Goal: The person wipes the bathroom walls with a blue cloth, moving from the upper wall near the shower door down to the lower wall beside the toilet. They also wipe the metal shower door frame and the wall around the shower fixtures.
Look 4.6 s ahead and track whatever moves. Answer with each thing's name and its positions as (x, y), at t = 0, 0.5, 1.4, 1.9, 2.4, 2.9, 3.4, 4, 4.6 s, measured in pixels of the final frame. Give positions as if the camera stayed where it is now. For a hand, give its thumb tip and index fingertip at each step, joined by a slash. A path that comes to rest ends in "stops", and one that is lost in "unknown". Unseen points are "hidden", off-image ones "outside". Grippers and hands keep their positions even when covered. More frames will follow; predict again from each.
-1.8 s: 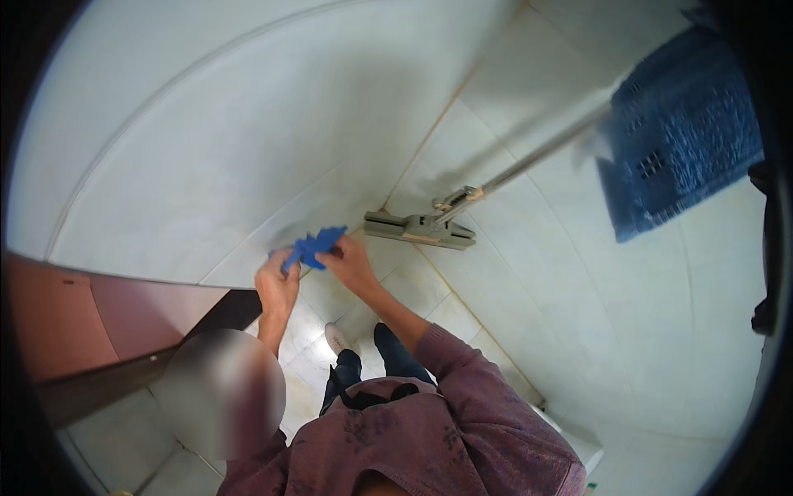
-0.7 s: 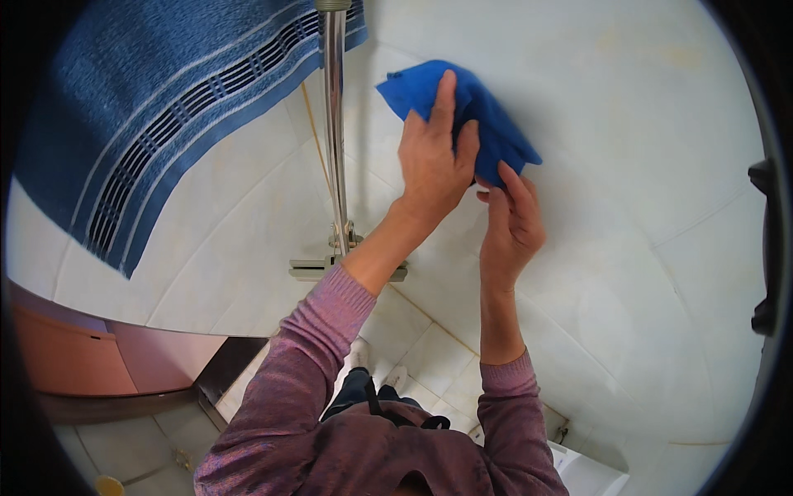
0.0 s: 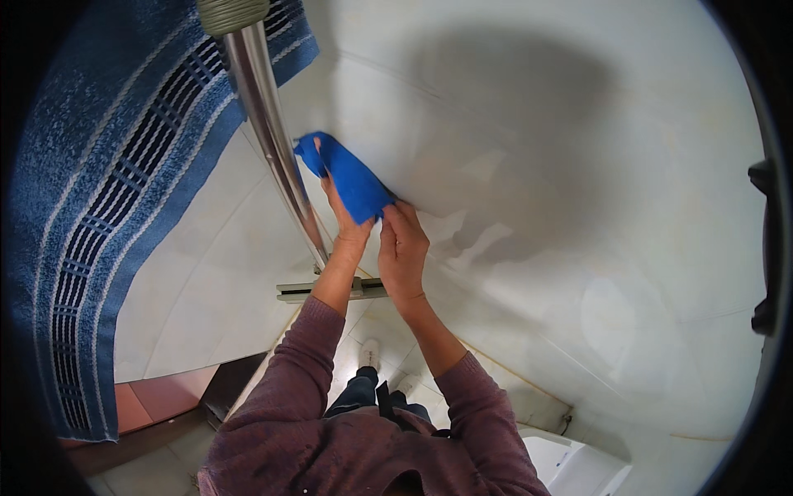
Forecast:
blue cleaning cloth: (349, 179) (529, 166) (608, 181) (316, 127) (424, 240) (576, 259) (319, 83) (400, 227) (657, 281)
left hand: (367, 177)/(340, 153) (590, 233)/(596, 178) (618, 251)/(651, 204) (344, 125)/(325, 107) (457, 248)/(416, 229) (603, 286)/(629, 261) (348, 94)/(311, 66) (426, 236)/(396, 216) (650, 324)/(687, 312)
right hand: (392, 220)/(386, 207) (558, 303)/(564, 280) (673, 394)/(695, 375) (667, 368)/(696, 355) (661, 375)/(679, 353) (659, 397)/(665, 381) (675, 382)/(682, 364) (673, 378)/(675, 361) (670, 375)/(673, 366)

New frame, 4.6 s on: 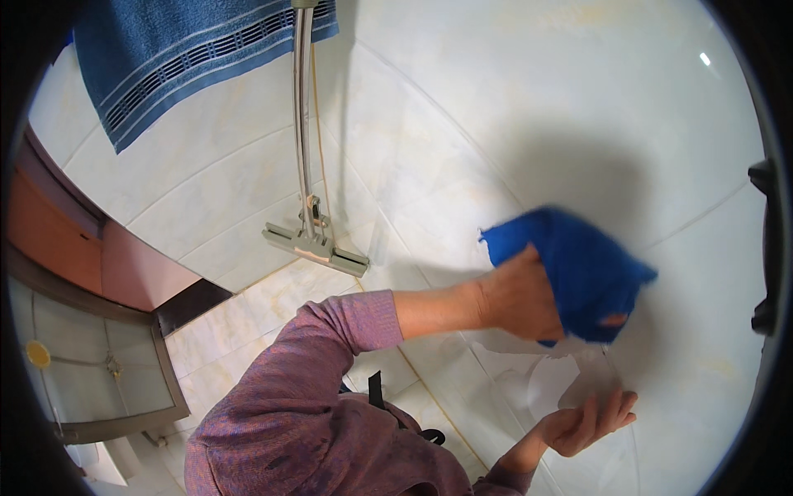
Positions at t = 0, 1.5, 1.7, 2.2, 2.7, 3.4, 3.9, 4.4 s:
blue cleaning cloth: (576, 267) (398, 144) (386, 228) (478, 249) (466, 307) (590, 311) (441, 317) (377, 213)
left hand: (569, 323)/(614, 310) (395, 134)/(389, 115) (383, 218)/(379, 202) (473, 206)/(484, 196) (454, 308)/(483, 298) (594, 357)/(621, 333) (441, 324)/(450, 310) (378, 201)/(374, 192)
right hand: (593, 410)/(597, 396) (418, 227)/(414, 215) (403, 282)/(399, 276) (516, 327)/(514, 311) (495, 361)/(496, 349) (583, 398)/(616, 377) (447, 340)/(456, 325) (389, 230)/(394, 216)

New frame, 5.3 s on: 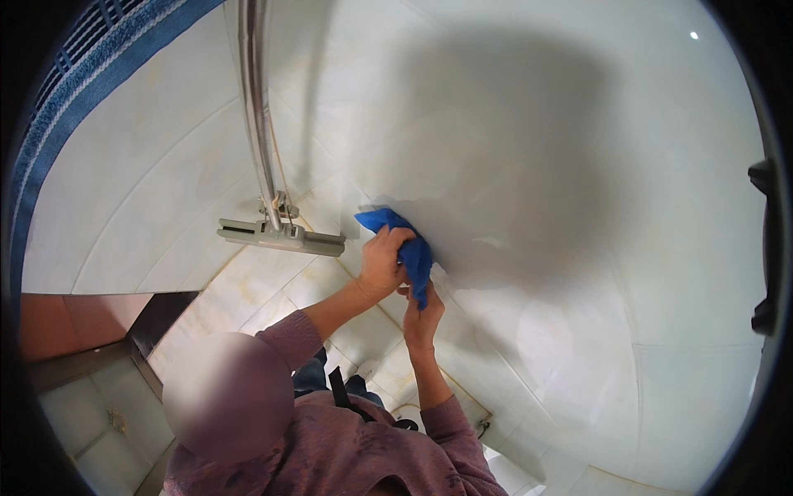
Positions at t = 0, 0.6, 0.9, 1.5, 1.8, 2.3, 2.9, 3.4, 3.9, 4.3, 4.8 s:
blue cleaning cloth: (408, 248) (597, 330) (506, 357) (628, 418) (586, 418) (511, 368) (412, 229) (418, 290) (599, 360) (476, 338) (608, 340)
left hand: (409, 252)/(412, 235) (600, 355)/(628, 350) (508, 371)/(528, 364) (616, 438)/(631, 435) (577, 426)/(588, 420) (502, 370)/(503, 365) (384, 200)/(382, 186) (404, 274)/(398, 269) (583, 356)/(602, 336) (451, 335)/(463, 319) (595, 321)/(618, 299)
right hand: (412, 290)/(415, 273) (570, 386)/(584, 366) (509, 381)/(504, 371) (614, 452)/(619, 439) (584, 427)/(586, 424) (518, 380)/(515, 372) (402, 252)/(412, 218) (410, 302)/(414, 285) (576, 392)/(594, 366) (463, 348)/(473, 332) (607, 392)/(623, 355)

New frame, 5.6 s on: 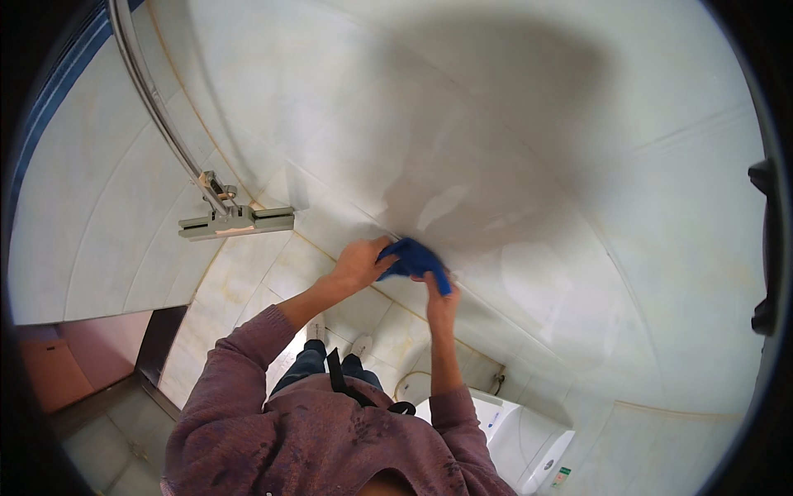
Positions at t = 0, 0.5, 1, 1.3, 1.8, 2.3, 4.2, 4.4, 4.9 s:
blue cleaning cloth: (414, 260) (621, 290) (454, 294) (554, 318) (568, 345) (465, 318) (491, 91) (393, 188) (368, 43)
left hand: (390, 260)/(390, 244) (611, 283)/(636, 262) (440, 298)/(441, 287) (525, 324)/(546, 311) (552, 348)/(567, 337) (442, 315)/(446, 311) (476, 51)/(486, 9) (409, 201)/(409, 185) (328, 13)/outside
right hand: (425, 273)/(423, 268) (601, 312)/(630, 312) (458, 309)/(464, 296) (575, 351)/(579, 343) (549, 345)/(567, 349) (462, 326)/(463, 324) (562, 216)/(544, 153) (421, 248)/(419, 231) (497, 153)/(426, 95)

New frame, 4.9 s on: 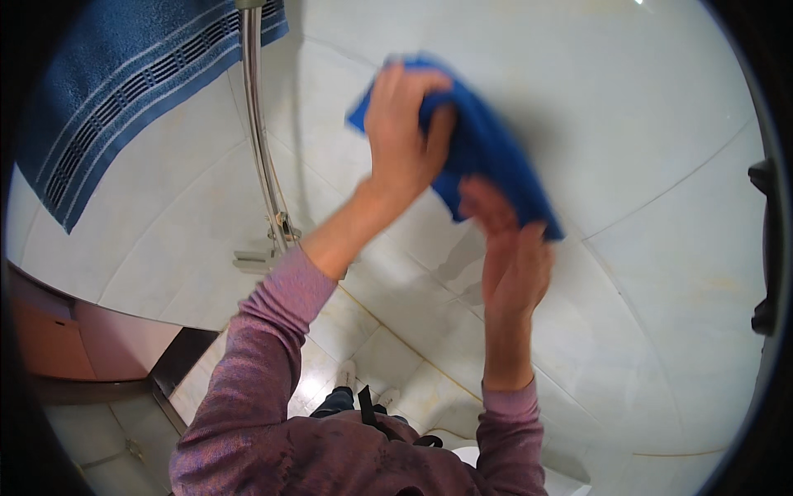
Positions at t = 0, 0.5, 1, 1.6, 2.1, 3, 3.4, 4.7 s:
blue cleaning cloth: (467, 139) (408, 217) (526, 214) (506, 335) (667, 370) (641, 395) (594, 397) (438, 310)
left hand: (436, 107)/(439, 87) (395, 203)/(390, 189) (481, 179)/(486, 161) (497, 325)/(503, 316) (661, 339)/(682, 334) (613, 385)/(634, 376) (562, 391)/(570, 384) (418, 292)/(415, 291)
right hand: (546, 223)/(500, 180) (414, 239)/(415, 216) (568, 260)/(560, 223) (519, 347)/(510, 335) (670, 391)/(678, 377) (647, 409)/(655, 407) (596, 398)/(606, 396) (436, 322)/(441, 311)

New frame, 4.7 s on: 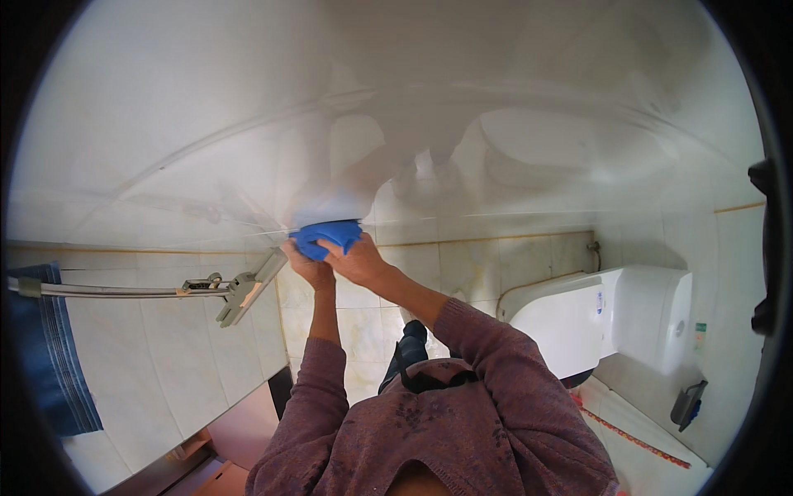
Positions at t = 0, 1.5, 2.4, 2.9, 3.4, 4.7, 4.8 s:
blue cleaning cloth: (327, 237) (479, 209) (533, 214) (694, 142) (567, 214) (666, 204) (716, 183)
left hand: (302, 237)/(300, 238) (435, 230)/(439, 205) (493, 228)/(495, 218) (616, 182)/(640, 147) (535, 232)/(542, 218) (632, 220)/(639, 202) (686, 213)/(693, 189)
right hand: (324, 255)/(317, 243) (479, 214)/(502, 199) (523, 208)/(541, 199) (685, 129)/(722, 129) (558, 218)/(571, 204) (668, 203)/(678, 198) (714, 176)/(727, 176)

